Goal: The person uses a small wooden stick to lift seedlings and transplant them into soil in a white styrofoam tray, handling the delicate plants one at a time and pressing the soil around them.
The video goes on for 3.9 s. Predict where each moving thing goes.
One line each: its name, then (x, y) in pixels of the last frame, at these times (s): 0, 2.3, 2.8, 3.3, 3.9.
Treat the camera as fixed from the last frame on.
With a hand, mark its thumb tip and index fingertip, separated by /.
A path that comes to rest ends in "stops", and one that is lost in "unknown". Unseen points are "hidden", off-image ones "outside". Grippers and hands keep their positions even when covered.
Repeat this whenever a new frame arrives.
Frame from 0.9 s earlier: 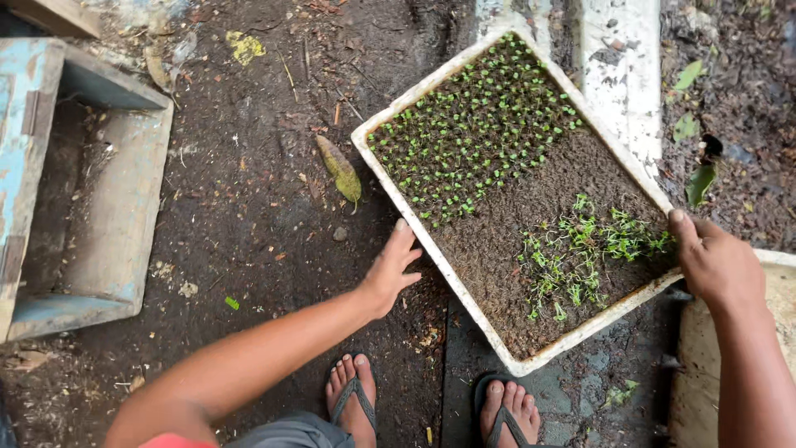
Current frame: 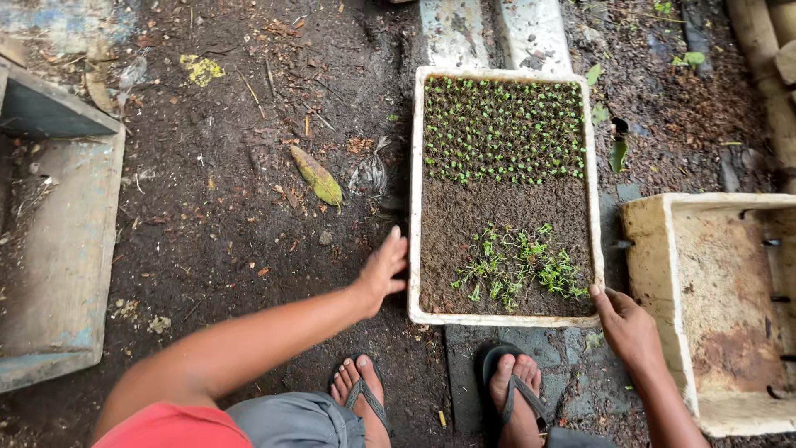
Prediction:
left hand: (395, 233)/(406, 242) outside (456, 51)/(453, 57) (494, 173)/(508, 158) (421, 150)/(413, 156)
right hand: (596, 286)/(596, 301) (385, 354)/(393, 355) (693, 229)/(700, 246) unknown

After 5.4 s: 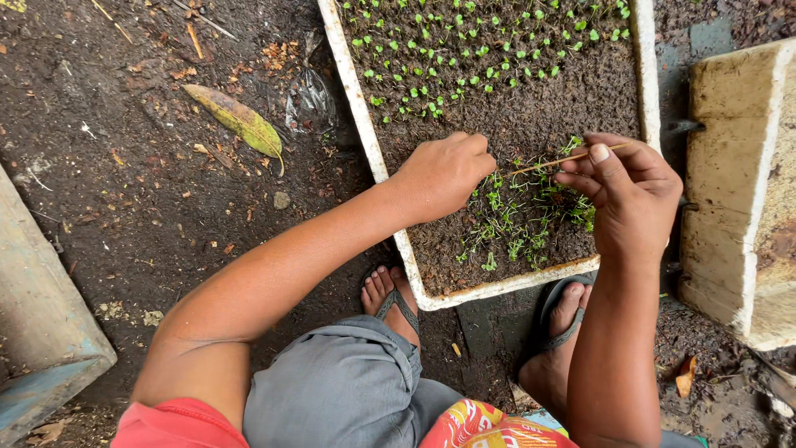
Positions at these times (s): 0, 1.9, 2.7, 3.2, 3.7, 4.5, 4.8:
thin wooden stick: (566, 159) hidden (471, 90) (449, 85) (424, 75) (429, 66) (424, 70)
small green seedling: hidden (369, 99) (377, 114) (379, 116) (381, 114) (383, 113) (388, 116)
left hand: (469, 177)/(476, 173) (335, 91)/(345, 102) (344, 116)/(350, 124) (352, 103)/(364, 111) (365, 97)/(375, 107) (374, 67)/(384, 80) (390, 76)/(393, 79)

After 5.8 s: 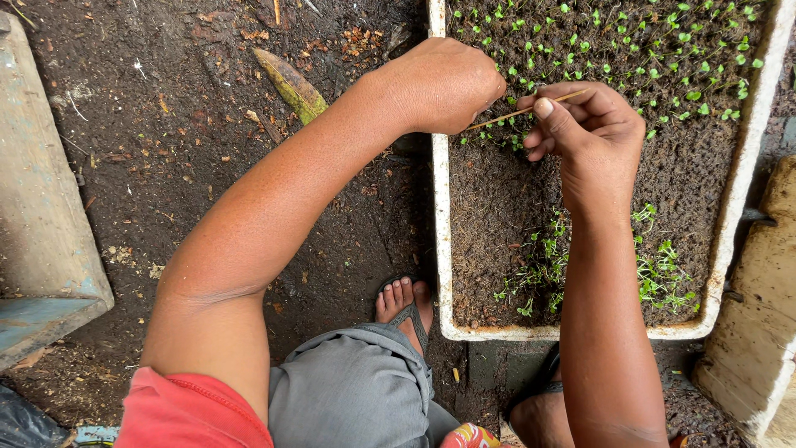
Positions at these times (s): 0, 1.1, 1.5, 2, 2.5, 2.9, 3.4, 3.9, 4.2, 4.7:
thin wooden stick: (525, 111) (513, 114) (559, 120) (675, 214) (673, 221) (664, 216) (592, 230) (603, 228) (632, 233) (627, 226)
left hand: (468, 103)/(475, 101) (470, 95)/(463, 100) (488, 94)/(483, 106) (531, 239)/(529, 222) (531, 216)/(522, 220) (527, 223)/(529, 222) (572, 231)/(563, 236) (556, 231)/(555, 235) (546, 224)/(552, 229) (510, 262)/(508, 267)
right hand: (538, 103)/(540, 99) (508, 110)/(509, 110) (574, 114)/(580, 115) (702, 213)/(706, 211) (672, 217)/(656, 205) (650, 214)/(636, 208) (564, 238)/(560, 217) (564, 238)/(570, 228) (590, 237)/(592, 228) outside

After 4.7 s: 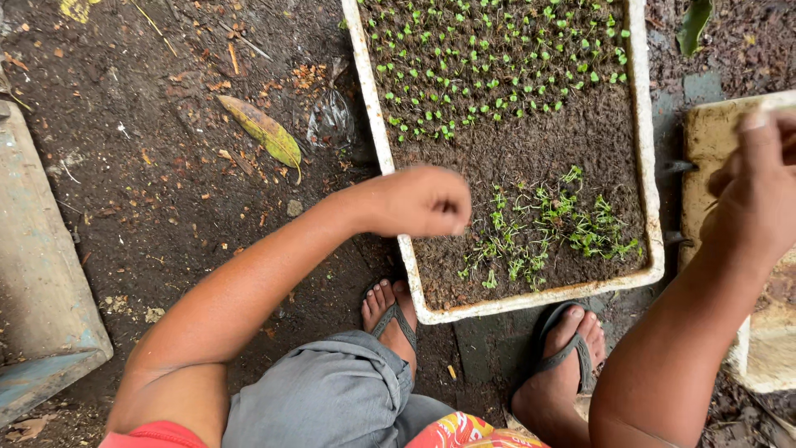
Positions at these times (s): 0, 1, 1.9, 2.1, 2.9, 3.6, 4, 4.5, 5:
thin wooden stick: (547, 181) (542, 175) (509, 148) (467, 133) (441, 132) (435, 129) (416, 128) (572, 154) (557, 191)
left hand: (451, 228)/(450, 233) (485, 202)/(485, 190) (382, 118)/(389, 124) (381, 136)/(391, 142) (393, 143)/(394, 151) (395, 142)/(394, 147) (378, 124)/(380, 130) (452, 148)/(447, 160) (485, 197)/(482, 199)
right hand: (756, 117)/(742, 140) (555, 163)/(546, 157) (521, 144)/(524, 136) (477, 131)/(479, 124) (441, 131)/(440, 128) (436, 124)/(436, 123) (411, 136)/(408, 134) (590, 147)/(589, 143) (569, 187)/(572, 185)

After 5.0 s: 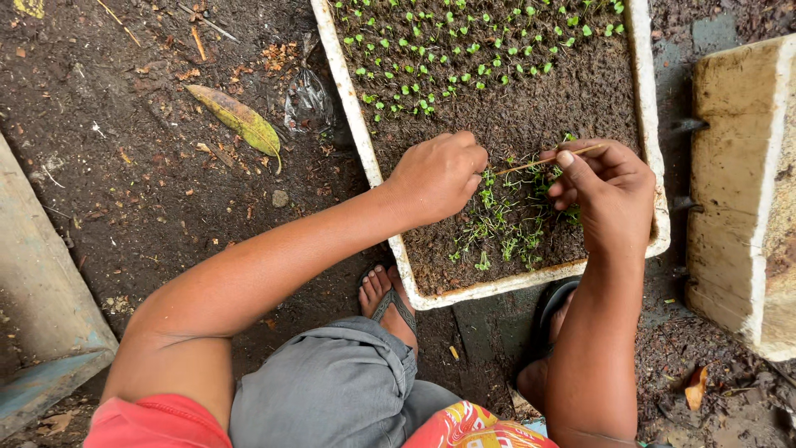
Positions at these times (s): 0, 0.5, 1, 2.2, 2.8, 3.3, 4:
thin wooden stick: (547, 159) (543, 164) (534, 162) (515, 159) (460, 105) (426, 104) (421, 100)
small green seedling: hidden hidden hidden (456, 162) (374, 116) hidden hidden
left hand: (472, 171)/(470, 173) (478, 186)/(471, 178) (480, 178)/(482, 175) (440, 157)/(451, 155) (362, 109)/(372, 109) (382, 114)/(381, 120) (378, 111)/(386, 110)
right hand: (560, 154)/(564, 151) (555, 154)/(556, 155) (551, 153)/(552, 148) (476, 167)/(477, 156) (476, 93)/(467, 84) (440, 88)/(436, 84) (433, 82)/(430, 79)

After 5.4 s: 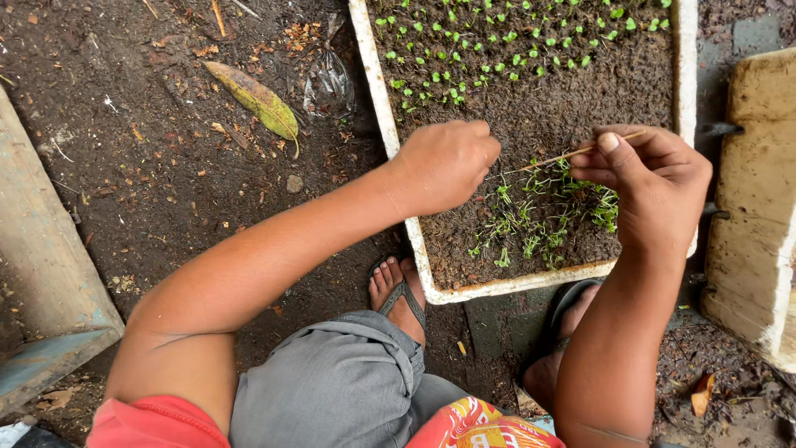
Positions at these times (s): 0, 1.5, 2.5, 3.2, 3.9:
thin wooden stick: (572, 153) (554, 144) (491, 82) (487, 92) (486, 80)
left hand: (481, 158)/(476, 169) (480, 153)/(476, 157) (427, 100)/(435, 101) (420, 108)/(427, 108) (431, 96)/(436, 98)
right hand: (602, 138)/(597, 138) (584, 133)/(579, 128) (499, 67)/(497, 64) (501, 73)/(496, 71) (499, 64)/(496, 59)

